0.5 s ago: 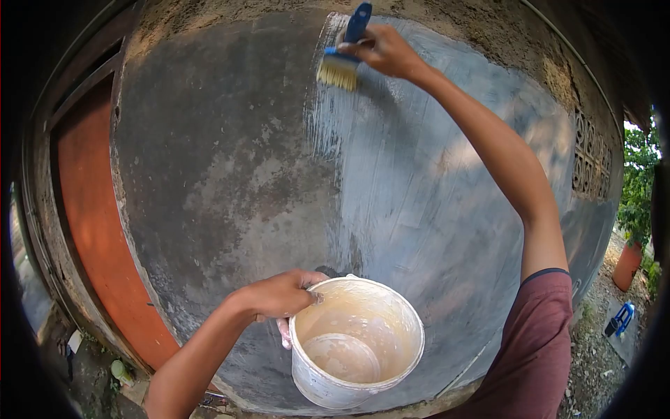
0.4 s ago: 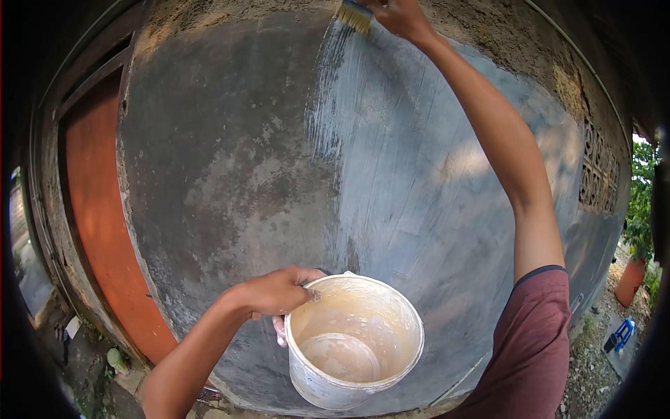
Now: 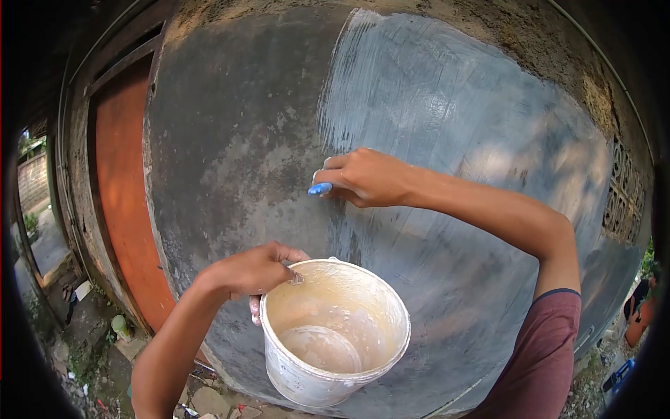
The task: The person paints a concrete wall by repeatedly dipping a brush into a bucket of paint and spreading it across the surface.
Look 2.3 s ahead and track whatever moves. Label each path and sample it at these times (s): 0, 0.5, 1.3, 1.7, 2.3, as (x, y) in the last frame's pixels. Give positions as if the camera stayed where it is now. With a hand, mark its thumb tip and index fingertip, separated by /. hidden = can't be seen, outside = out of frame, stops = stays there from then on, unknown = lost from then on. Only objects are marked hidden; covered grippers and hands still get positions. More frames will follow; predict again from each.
blue-handled paintbrush: (327, 185) (369, 16) (326, 104) (345, 63) (318, 227)
white plastic paint bucket: (333, 331) (322, 323) (313, 321) (304, 337) (291, 356)
left hand: (298, 283)/(313, 279) (282, 274)/(297, 266) (271, 272)/(288, 264) (269, 289)/(289, 283) (261, 313)/(283, 307)
right hand: (332, 179)/(325, 172) (369, 25)/(367, 20) (340, 120)/(323, 113) (344, 63)/(341, 55) (318, 224)/(318, 215)

